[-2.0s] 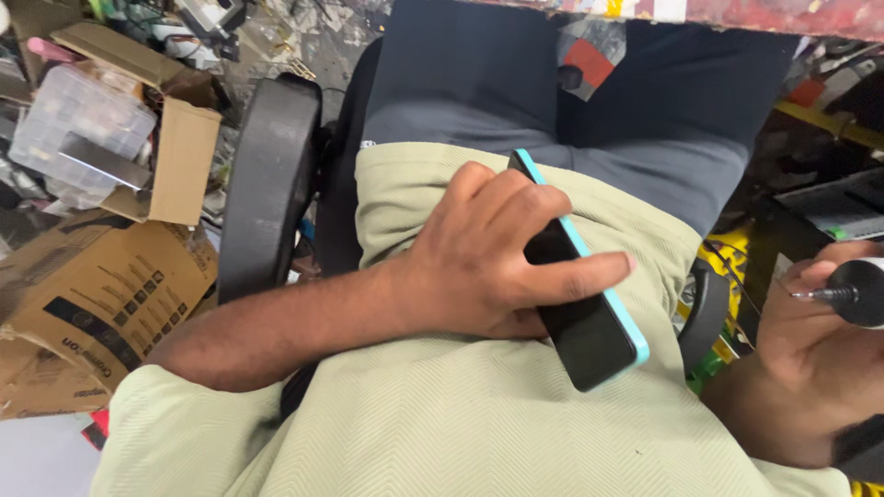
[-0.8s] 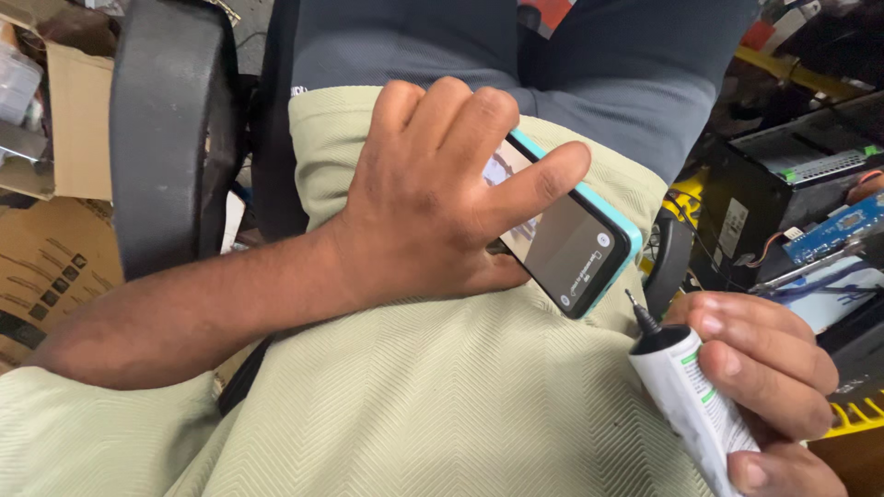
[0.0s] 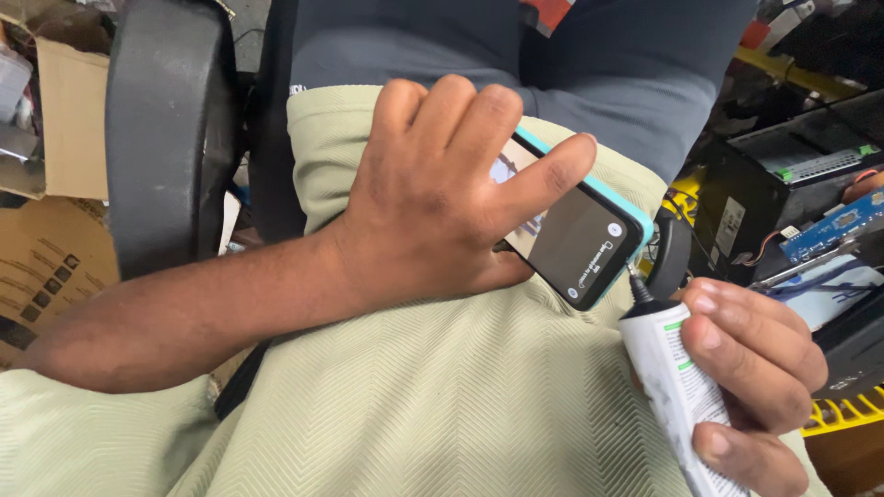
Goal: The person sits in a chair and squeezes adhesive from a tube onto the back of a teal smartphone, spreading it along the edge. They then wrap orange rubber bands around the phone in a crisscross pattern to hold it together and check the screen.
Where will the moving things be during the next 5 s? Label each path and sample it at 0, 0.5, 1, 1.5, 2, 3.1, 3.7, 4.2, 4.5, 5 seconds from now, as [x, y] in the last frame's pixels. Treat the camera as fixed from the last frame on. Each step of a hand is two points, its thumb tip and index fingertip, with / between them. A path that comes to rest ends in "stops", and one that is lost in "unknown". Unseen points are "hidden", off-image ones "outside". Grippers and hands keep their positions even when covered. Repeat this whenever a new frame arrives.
teal smartphone: [541, 204] [541, 196] [556, 189] [562, 197] [552, 198] [572, 195] [579, 188] [581, 177] [576, 169] [558, 163]
white adhesive tube: [684, 403] [676, 401] [677, 395] [687, 398] [679, 401] [733, 409] [726, 412] [731, 422] [738, 426] [752, 426]
left hand: [549, 229]/[588, 141] [574, 228]/[592, 135] [578, 228]/[611, 128] [572, 235]/[616, 146] [564, 231]/[601, 147] [616, 249]/[647, 167] [607, 221]/[657, 167] [575, 162]/[675, 168] [589, 174]/[672, 166] [566, 216]/[641, 166]
right hand: [624, 358]/[707, 400] [665, 399]/[708, 403] [679, 405]/[706, 396] [697, 406]/[723, 401] [689, 413]/[703, 395] [715, 399]/[784, 421] [739, 424]/[748, 391] [702, 390]/[754, 372] [715, 404]/[754, 376] [713, 426]/[757, 375]

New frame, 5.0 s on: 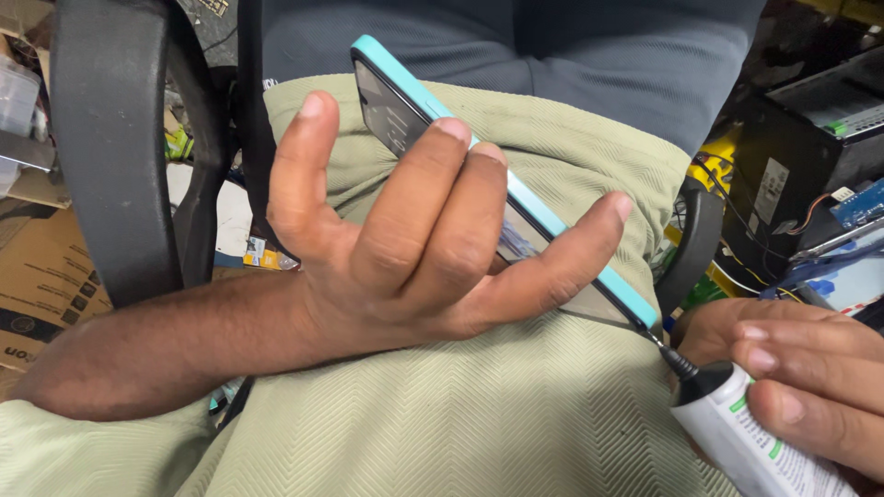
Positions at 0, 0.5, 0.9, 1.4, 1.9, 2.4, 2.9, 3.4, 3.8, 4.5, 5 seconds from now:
teal smartphone: [500, 193] [489, 191] [481, 205] [481, 215] [486, 221] [493, 220] [495, 228] [491, 238] [484, 240] [477, 246] [491, 251]
white adhesive tube: [760, 449] [761, 448] [759, 447] [754, 446] [749, 446] [747, 446] [748, 447] [734, 452] [702, 456] [690, 450] [704, 446]
left hand: [515, 248]/[589, 192] [550, 237]/[595, 199] [544, 251]/[583, 218] [541, 266]/[588, 229] [553, 281]/[595, 234] [537, 268]/[574, 218] [538, 275]/[575, 239] [541, 279]/[591, 250] [535, 300]/[586, 260] [540, 297]/[587, 258] [495, 299]/[540, 294]
right hand: [720, 444]/[761, 395] [724, 436]/[769, 393] [716, 415]/[767, 383] [708, 415]/[764, 384] [716, 429]/[763, 390] [725, 433]/[755, 388] [719, 422]/[760, 388] [695, 403]/[739, 389] [709, 363]/[733, 390] [696, 356]/[725, 387] [695, 352]/[738, 390]

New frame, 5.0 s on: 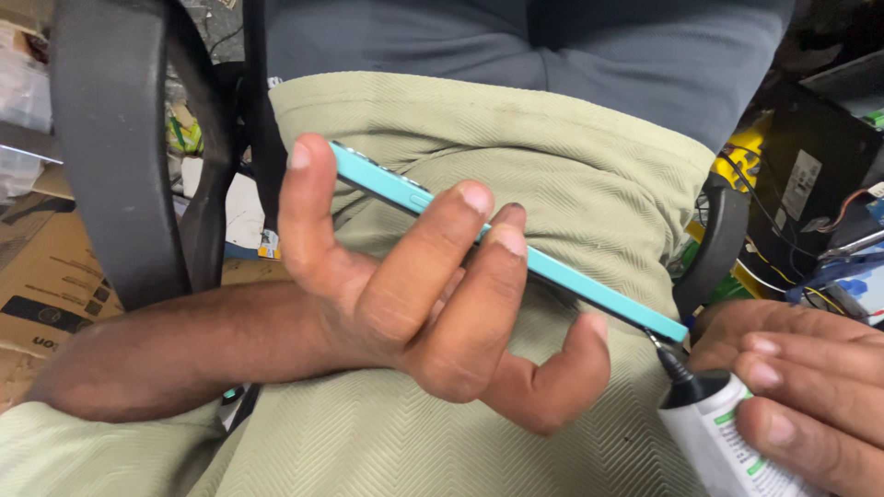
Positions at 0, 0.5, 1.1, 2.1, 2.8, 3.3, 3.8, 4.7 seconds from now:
teal smartphone: [500, 244] [490, 246] [481, 245] [419, 203] [419, 205] [420, 206] [439, 185] [483, 114]
white adhesive tube: [735, 456] [723, 459] [719, 460] [731, 428] [725, 419] [722, 416] [728, 413] [850, 222]
left hand: [504, 297]/[554, 294] [469, 219]/[538, 309] [475, 216]/[535, 306] [422, 197]/[496, 238] [420, 201]/[505, 248] [414, 202]/[494, 246] [494, 194]/[529, 201] [541, 186]/[440, 27]
right hand: [727, 353]/[776, 396] [723, 364]/[760, 401] [774, 343]/[776, 371] [685, 349]/[750, 345] [777, 459]/[731, 358] [792, 465]/[737, 361] [798, 455]/[740, 340] [850, 190]/[832, 183]

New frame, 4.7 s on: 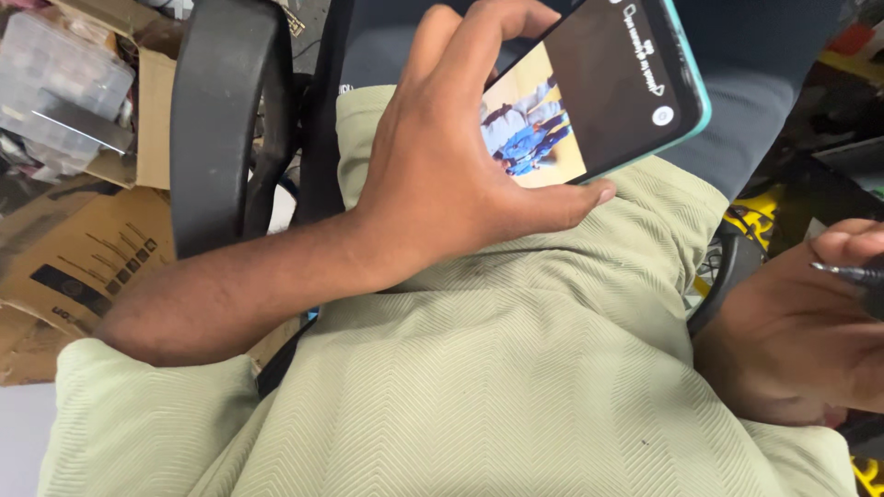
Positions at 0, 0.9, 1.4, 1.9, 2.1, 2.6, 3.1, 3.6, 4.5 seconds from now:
teal smartphone: [559, 117] [579, 158] [581, 159] [583, 160] [583, 160] [579, 160] stops
white adhesive tube: [873, 287] outside [804, 340] [783, 319] [781, 326] [786, 321] [788, 307] [763, 317] [742, 342]
left hand: [599, 190]/[538, 38] [611, 179]/[592, 122] [596, 202]/[582, 133] [598, 206]/[581, 132] [600, 202]/[580, 130] [597, 207]/[577, 128] [600, 201]/[576, 125] [597, 199]/[575, 125] [594, 206]/[563, 132]
right hand: [872, 255]/[854, 249] [782, 304]/outside [784, 352]/[883, 362] [769, 330]/outside [752, 331]/[864, 330] [765, 336]/[875, 335] [753, 288]/outside [727, 276]/[860, 330] [713, 331]/[818, 358]

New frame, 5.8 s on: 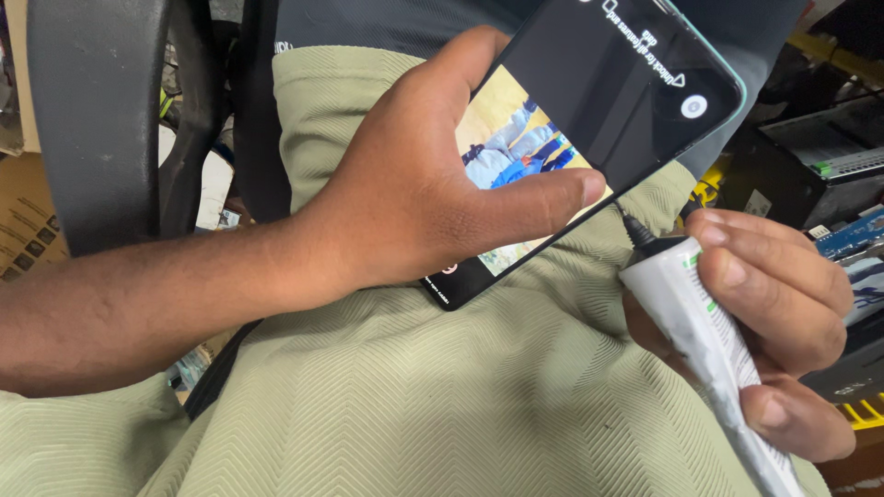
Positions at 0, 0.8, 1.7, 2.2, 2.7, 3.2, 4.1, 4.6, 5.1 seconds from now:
teal smartphone: [569, 141] [565, 143] [591, 144] [572, 120] [568, 120] [571, 130] [572, 130] [574, 133] [571, 123]
white adhesive tube: [704, 338] [685, 347] [737, 418] [729, 418] [717, 410] [709, 355] [697, 341] [786, 353] [775, 355]
left hand: [592, 198]/[542, 107] [590, 199]/[518, 123] [581, 199]/[583, 98] [569, 152]/[580, 50] [571, 157]/[571, 30] [581, 181]/[563, 50] [570, 188]/[561, 55] [571, 186]/[566, 83] [561, 184]/[567, 81]
right hand: [655, 296]/[762, 369] [629, 288]/[748, 370] [698, 342]/[800, 433] [683, 311]/[765, 415] [685, 308]/[762, 393] [672, 327]/[773, 387] [654, 315]/[746, 371] [702, 289]/[832, 369] [746, 350]/[838, 375]

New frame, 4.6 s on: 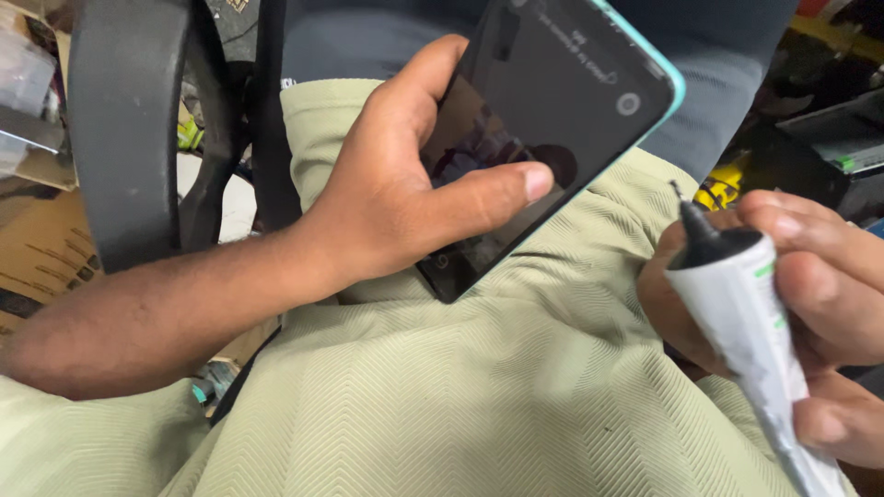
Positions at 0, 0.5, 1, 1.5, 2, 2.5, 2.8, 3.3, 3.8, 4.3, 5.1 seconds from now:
teal smartphone: [532, 138] [530, 129] [477, 106] [409, 173] [340, 102] [213, 66] [208, 71] [220, 72] [223, 70] [233, 69] [295, 98]
white adhesive tube: [753, 338] [739, 340] outside outside outside outside outside outside outside outside outside
orange tube cap with pin: hidden hidden hidden hidden outside outside [703, 81] [691, 89] [688, 92] [687, 90] [596, 56]
left hand: [529, 187]/[524, 92] [522, 186]/[526, 91] [477, 112]/[495, 27] [428, 6]/[465, 26] outside outside outside outside outside outside outside
right hand: [673, 279]/[795, 351] [714, 337]/[797, 355] outside outside outside [651, 79]/[658, 73] [645, 73]/[653, 71] [636, 78]/[644, 76] [630, 84]/[645, 77] [626, 69]/[638, 79] [584, 95]/outside

